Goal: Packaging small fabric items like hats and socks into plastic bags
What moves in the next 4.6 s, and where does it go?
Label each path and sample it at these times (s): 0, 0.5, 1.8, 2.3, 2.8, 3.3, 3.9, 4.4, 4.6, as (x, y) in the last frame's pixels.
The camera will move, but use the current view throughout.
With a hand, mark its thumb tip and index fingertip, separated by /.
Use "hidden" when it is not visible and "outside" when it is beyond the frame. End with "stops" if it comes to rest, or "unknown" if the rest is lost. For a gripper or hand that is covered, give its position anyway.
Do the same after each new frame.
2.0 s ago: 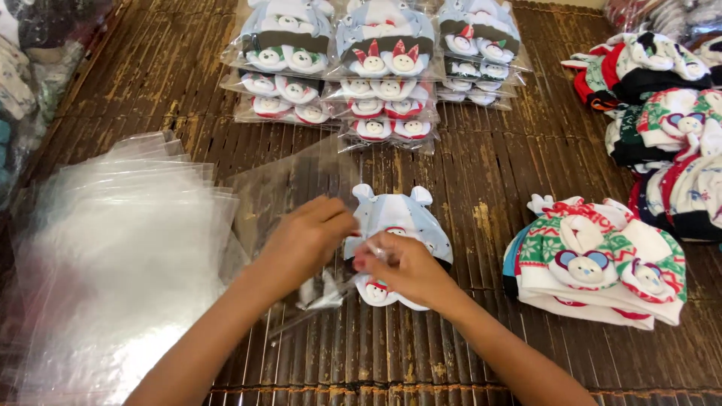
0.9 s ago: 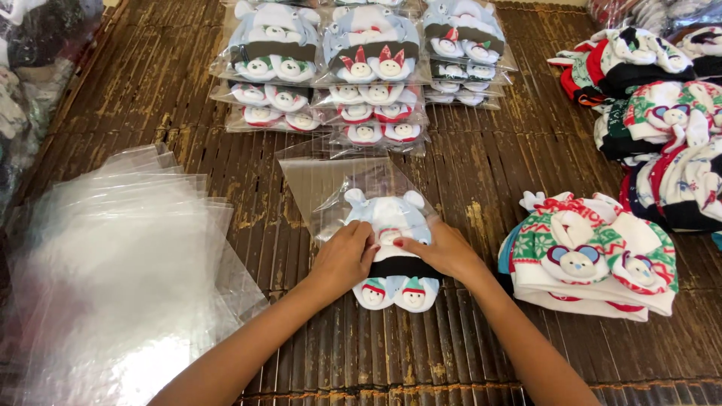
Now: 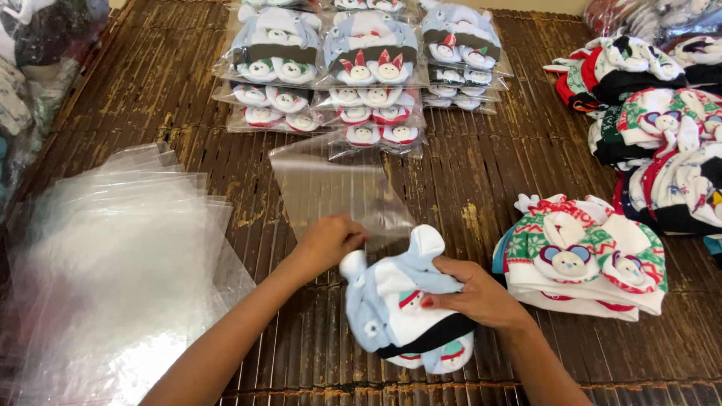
light blue baby hat and booties set: (408, 307) (385, 285) (388, 283) (390, 283) (392, 280) (384, 283) (389, 279) stops
left hand: (359, 239)/(358, 241) (366, 259)/(374, 235) (366, 235)/(376, 223) (374, 235)/(380, 221) (371, 236)/(372, 241) (371, 236)/(380, 232) (367, 241)/(377, 242) (367, 252)/(365, 253) (397, 245)/(376, 213)
right hand: (427, 304)/(416, 273) (386, 268)/(397, 236) (381, 215)/(392, 202) (397, 208)/(405, 209) (422, 215)/(419, 212) (394, 259)/(390, 256) (408, 225)/(412, 212) (387, 222)/(393, 211) (390, 223)/(395, 215)

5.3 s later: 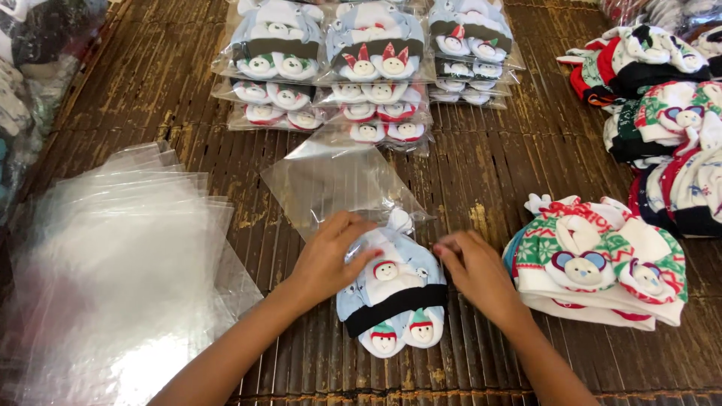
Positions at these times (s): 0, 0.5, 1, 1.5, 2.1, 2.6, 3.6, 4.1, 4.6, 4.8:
light blue baby hat and booties set: (390, 285) (386, 280) (389, 269) (398, 257) (393, 241) (392, 242) (388, 226) (388, 228) (368, 232) (366, 237)
clear plastic bag: (340, 195) (337, 193) (336, 192) (337, 188) (345, 191) (349, 191) (342, 190) (335, 193) (348, 221) (357, 229)
left hand: (373, 252)/(375, 227) (352, 252)/(362, 229) (336, 228)/(345, 228) (360, 239)/(372, 207) (351, 250)/(362, 215) (374, 244)/(393, 214) (384, 241)/(388, 198) (383, 245)/(400, 210) (396, 279)/(429, 245) (383, 301)/(425, 270)
right hand: (441, 254)/(441, 247) (416, 276)/(425, 268) (416, 260)/(426, 253) (431, 253)/(451, 247) (429, 229)/(431, 221) (405, 245)/(415, 230) (405, 233)/(405, 229) (405, 237)/(401, 233) (401, 264)/(404, 250) (402, 280)/(413, 252)

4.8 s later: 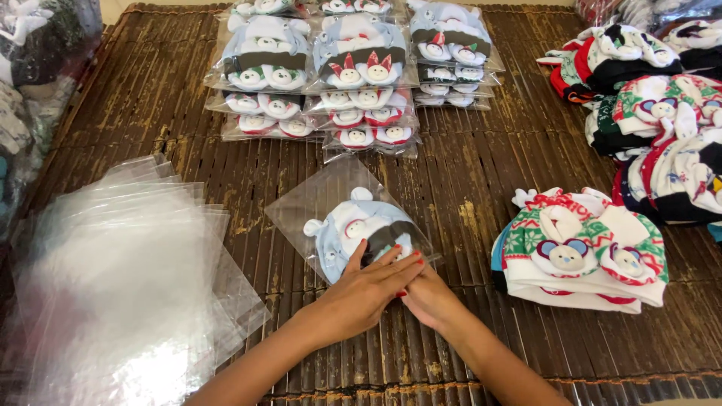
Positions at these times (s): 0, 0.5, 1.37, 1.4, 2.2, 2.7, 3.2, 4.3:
light blue baby hat and booties set: (361, 236) (362, 237) (343, 216) (342, 216) (343, 218) (351, 222) (349, 217) (357, 222)
left hand: (378, 297)/(418, 265) (391, 298)/(412, 266) (394, 302)/(401, 271) (391, 300)/(397, 269) (312, 262)/(311, 264) (304, 274)/(306, 274) (300, 261)/(306, 259) (324, 238)/(312, 224)
right hand: (397, 277)/(408, 250) (390, 310)/(393, 299) (344, 273)/(343, 232) (346, 283)/(347, 237) (419, 242)/(416, 219) (424, 247)/(423, 247) (421, 236)/(415, 239) (411, 253)/(415, 232)

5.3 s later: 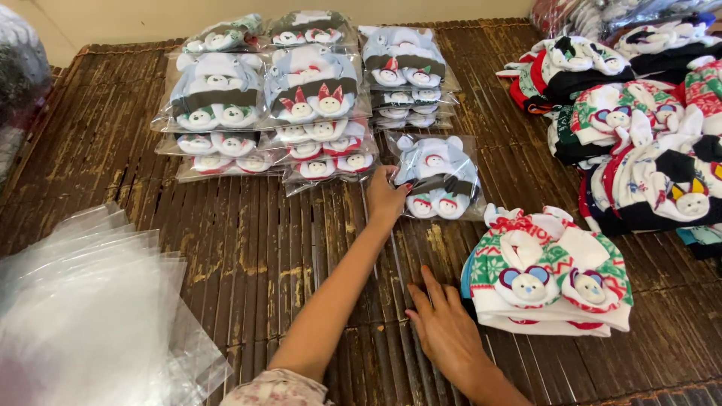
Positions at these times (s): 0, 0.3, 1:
light blue baby hat and booties set: (437, 176) (429, 167) (419, 165)
clear plastic bag: (437, 177) (430, 169) (420, 166)
left hand: (406, 188)/(396, 172) (400, 183)/(385, 169) (403, 207)/(407, 198)
right hand: (410, 313)/(414, 284) (407, 313)/(412, 284) (520, 328)/(524, 250)

